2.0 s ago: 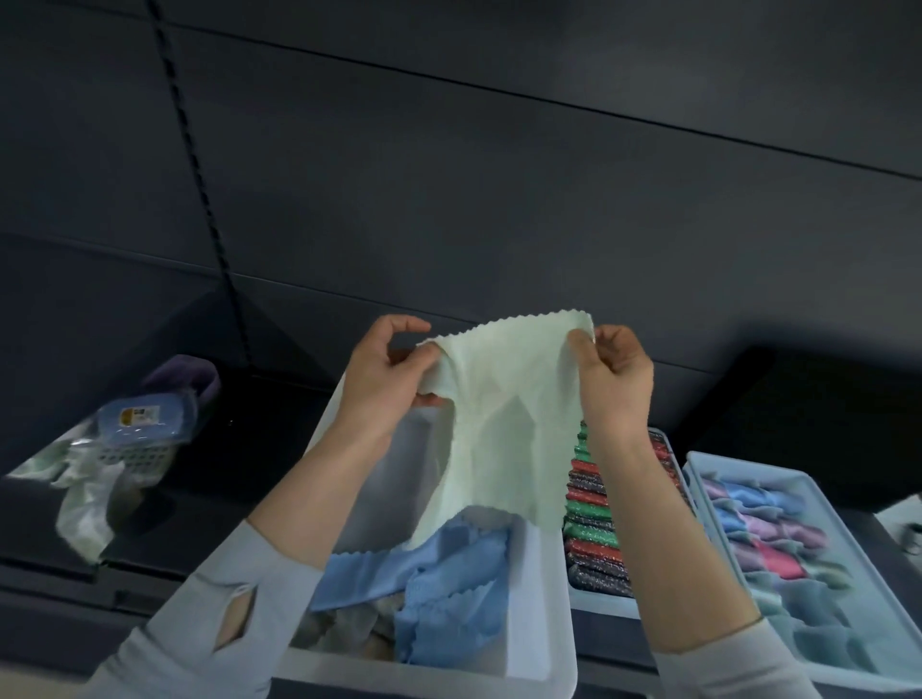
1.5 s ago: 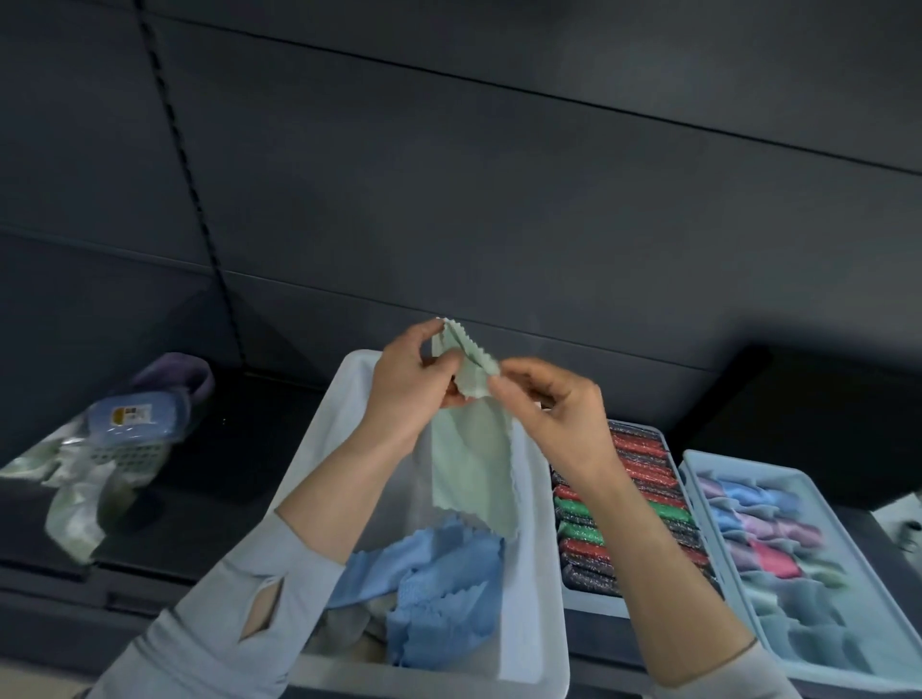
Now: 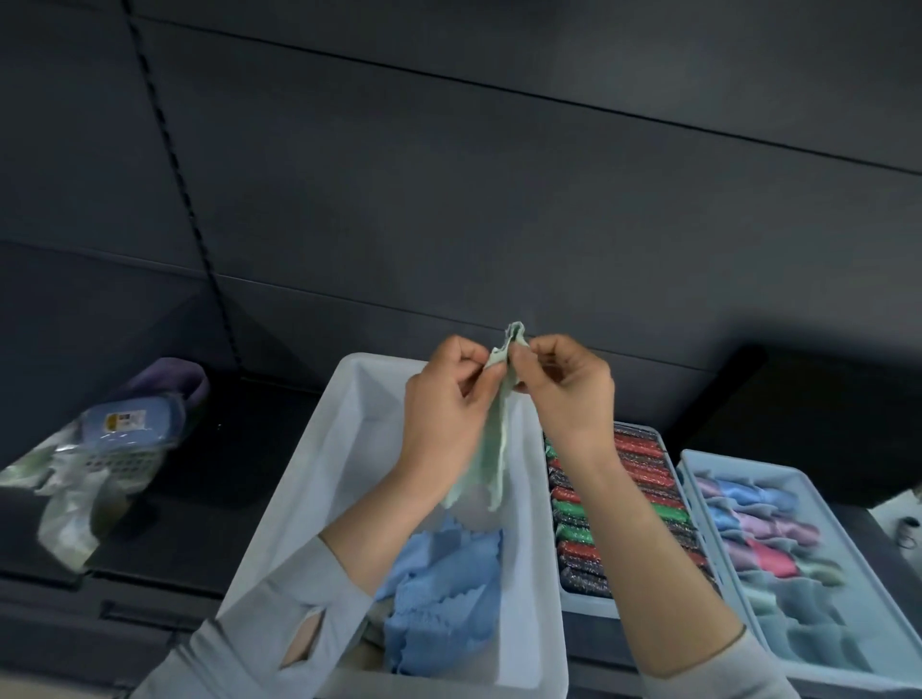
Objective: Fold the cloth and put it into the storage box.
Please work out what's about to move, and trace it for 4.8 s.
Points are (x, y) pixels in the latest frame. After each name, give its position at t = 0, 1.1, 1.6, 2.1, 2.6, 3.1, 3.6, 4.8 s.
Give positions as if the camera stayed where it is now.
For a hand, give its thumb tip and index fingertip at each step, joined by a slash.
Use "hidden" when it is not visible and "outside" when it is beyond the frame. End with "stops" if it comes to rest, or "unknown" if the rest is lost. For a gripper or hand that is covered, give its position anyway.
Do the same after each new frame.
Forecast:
light green cloth: (494, 418) (495, 442) (504, 450) (487, 440) (491, 433) (478, 421) (480, 448) (648, 527)
left hand: (502, 363)/(487, 369) (482, 407)/(487, 399) (471, 392)/(497, 373) (462, 398)/(490, 391) (463, 374)/(488, 346) (472, 408)/(477, 407) (479, 424)/(474, 420) (610, 500)/(612, 486)
right hand: (514, 347)/(516, 360) (491, 389)/(491, 416) (526, 399)/(514, 408) (515, 393)/(506, 358) (510, 393)/(503, 382) (495, 440)/(483, 393) (508, 402)/(487, 413) (648, 534)/(632, 505)

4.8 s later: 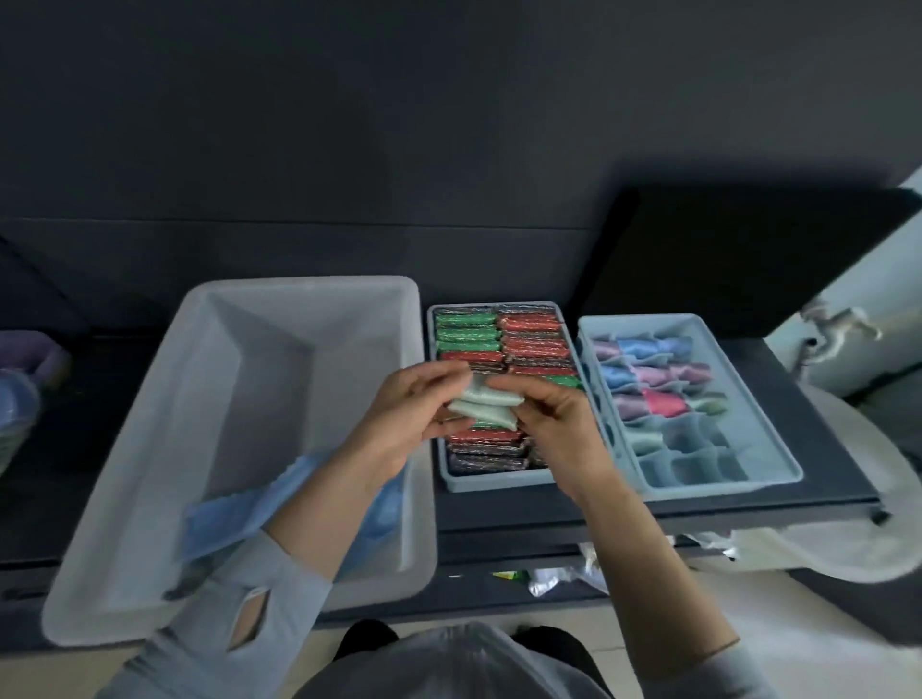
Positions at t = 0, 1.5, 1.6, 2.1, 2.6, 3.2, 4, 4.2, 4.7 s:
light green cloth: (486, 402) (680, 431) (677, 433) (657, 446) stops
blue cloth: (248, 512) (248, 512) (248, 512) (302, 474) (280, 453) (171, 402) (240, 390) (194, 418) (186, 385)
left hand: (465, 383)/(472, 368) (632, 446)/(633, 417) (601, 436)/(606, 410) (292, 493)/(267, 471) (287, 487)/(283, 436) (248, 336)/(246, 298) (163, 311)/(173, 296) (190, 315)/(220, 301) (216, 300)/(191, 259)
right hand: (513, 408)/(487, 383) (677, 424)/(659, 413) (655, 409)/(645, 403) (355, 425)/(330, 420) (305, 424)/(283, 424) (234, 354)/(246, 315) (262, 348)/(245, 342) (239, 358)/(219, 368) (233, 306)/(246, 299)

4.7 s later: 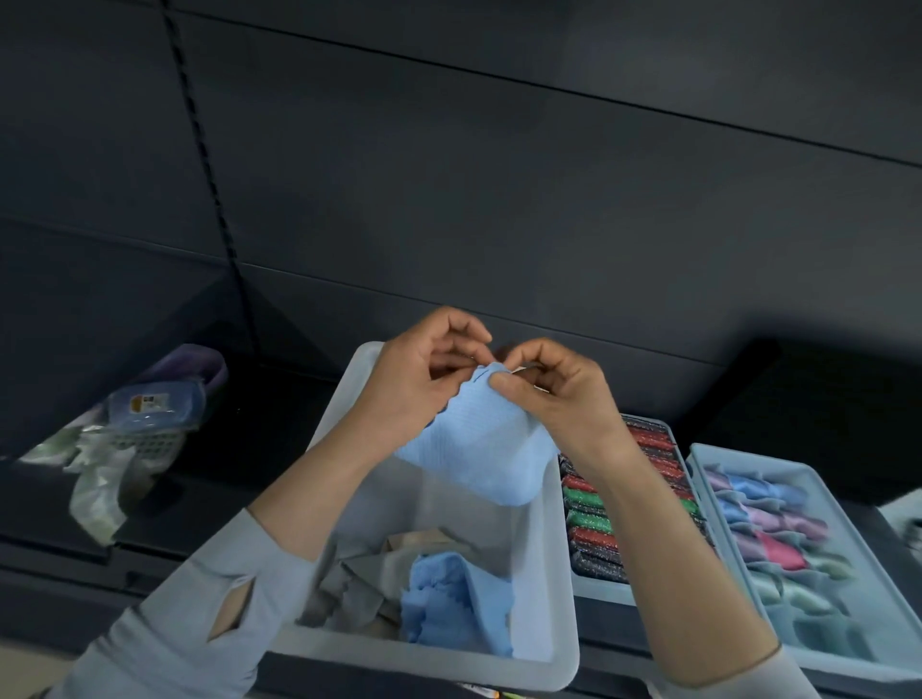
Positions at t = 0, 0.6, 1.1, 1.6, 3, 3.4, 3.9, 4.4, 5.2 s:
blue cloth: (487, 440) (490, 433) (502, 417) (488, 413) (487, 422) (508, 403) (498, 417) (493, 411) (505, 466)
left hand: (474, 372)/(484, 342) (486, 385)/(482, 384) (466, 359)/(473, 350) (486, 331)/(498, 327) (477, 341)/(476, 338) (500, 340)/(506, 335) (488, 346)/(480, 337) (519, 366)/(510, 362) (485, 431)/(492, 416)
right hand: (491, 380)/(504, 378) (500, 380)/(509, 345) (532, 358)/(549, 360) (515, 339)/(513, 346) (540, 368)/(554, 372) (516, 344)/(518, 359) (551, 339)/(550, 360) (521, 359)/(504, 352) (513, 423)/(498, 417)

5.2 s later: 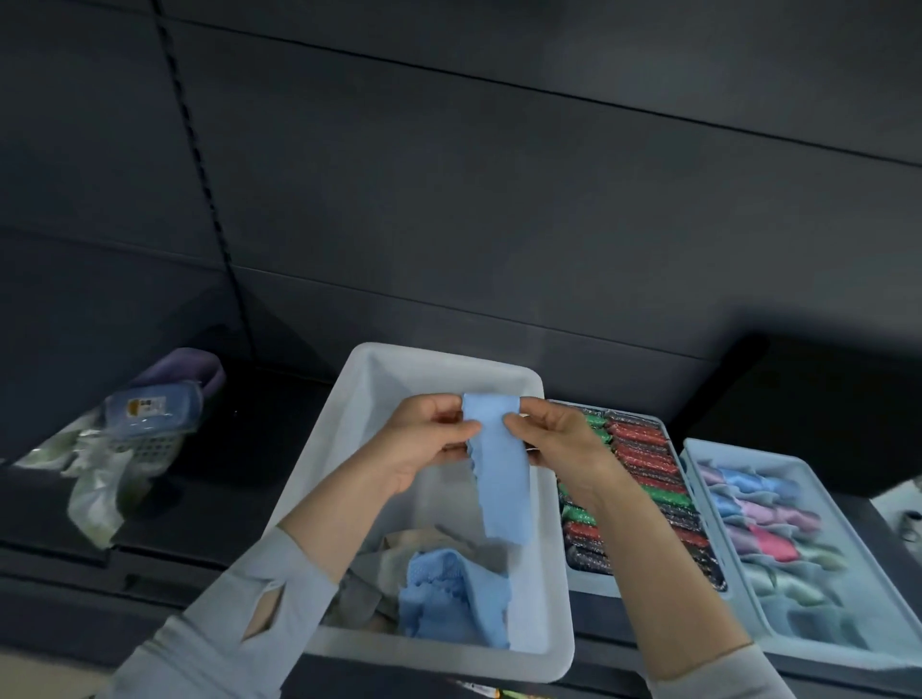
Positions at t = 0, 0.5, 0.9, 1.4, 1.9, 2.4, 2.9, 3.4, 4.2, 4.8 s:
blue cloth: (498, 461) (514, 419) (482, 396) (488, 425) (491, 436) (548, 456) (755, 542) (865, 586) (854, 587) (845, 597)
left hand: (479, 428)/(486, 413) (494, 396)/(498, 388) (469, 386)/(472, 386) (476, 404)/(482, 390) (482, 417)/(487, 409) (521, 444)/(530, 427) (712, 541)/(721, 507) (801, 583)/(807, 556) (791, 571)/(799, 562) (430, 541)/(436, 523)
right hand: (506, 419)/(492, 414) (541, 390)/(526, 399) (502, 425)/(490, 382) (513, 409)/(497, 394) (528, 409)/(497, 392) (553, 466)/(541, 440) (722, 549)/(707, 534) (883, 617)/(867, 585) (863, 579)/(833, 572) (514, 516)/(505, 514)

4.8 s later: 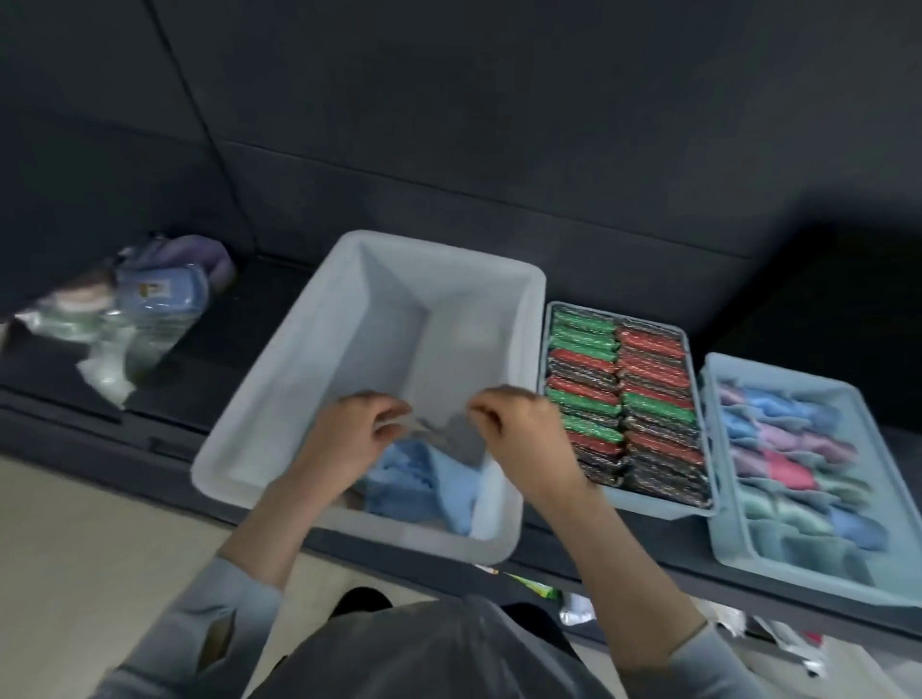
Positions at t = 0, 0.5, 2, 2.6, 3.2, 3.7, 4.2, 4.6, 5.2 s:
blue cloth: (421, 486) (429, 400) (448, 318) (392, 368) (391, 320) (373, 290) (457, 308) (389, 306) (415, 309)
left hand: (397, 428)/(406, 413) (389, 408)/(396, 401) (416, 287)/(425, 263) (420, 256)/(419, 273) (356, 245)/(338, 240) (438, 234)/(422, 226) (368, 286)/(360, 288) (423, 236)/(413, 236) (387, 195)/(370, 191)
right hand: (481, 411)/(472, 409) (450, 348)/(450, 366) (504, 271)/(510, 242) (427, 303)/(436, 267) (534, 256)/(525, 253) (412, 275)/(438, 251) (534, 204)/(541, 220) (441, 254)/(442, 255) (452, 259)/(433, 244)

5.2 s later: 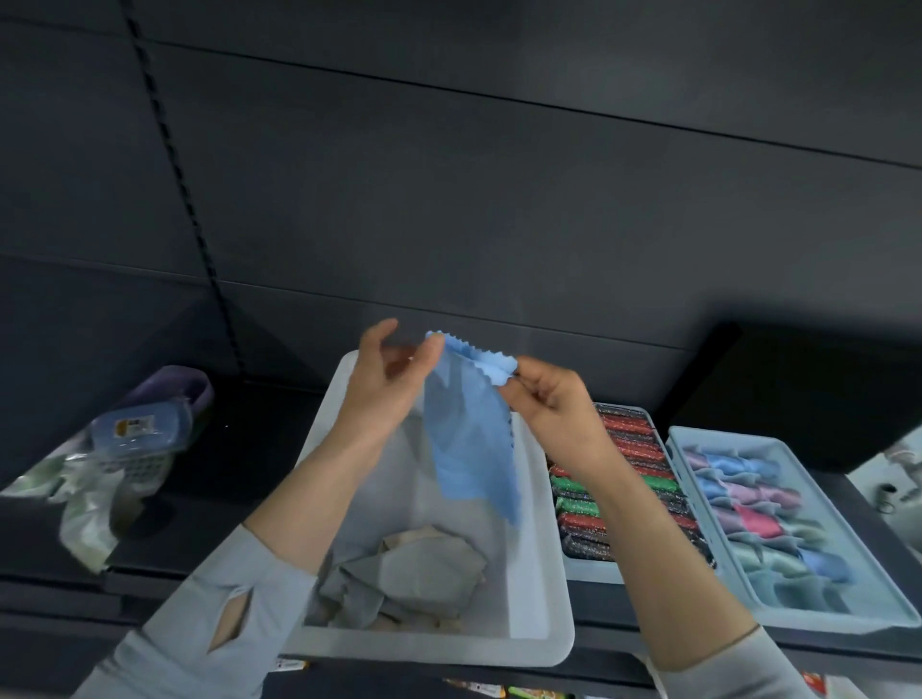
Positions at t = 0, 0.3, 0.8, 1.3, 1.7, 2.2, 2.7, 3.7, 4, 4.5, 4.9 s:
blue cloth: (473, 425) (475, 441) (488, 426) (498, 412) (483, 401) (489, 397) (490, 419) (486, 409) (488, 410) (487, 418) (490, 432)
left hand: (437, 334)/(409, 328) (461, 366)/(461, 360) (468, 346)/(444, 382) (504, 358)/(517, 336) (471, 346)/(483, 348) (464, 400)/(478, 389) (467, 379)/(483, 368) (448, 343)/(472, 376) (481, 395)/(481, 387) (479, 407)/(482, 403) (464, 421)/(480, 409)
right hand: (493, 380)/(476, 370) (520, 372)/(509, 362) (533, 348)/(554, 369) (527, 327)/(511, 346) (497, 417)/(493, 417) (518, 404)/(502, 396) (524, 383)/(510, 392) (494, 400)/(502, 399) (509, 396)/(497, 388) (526, 409)/(492, 387) (506, 434)/(492, 408)

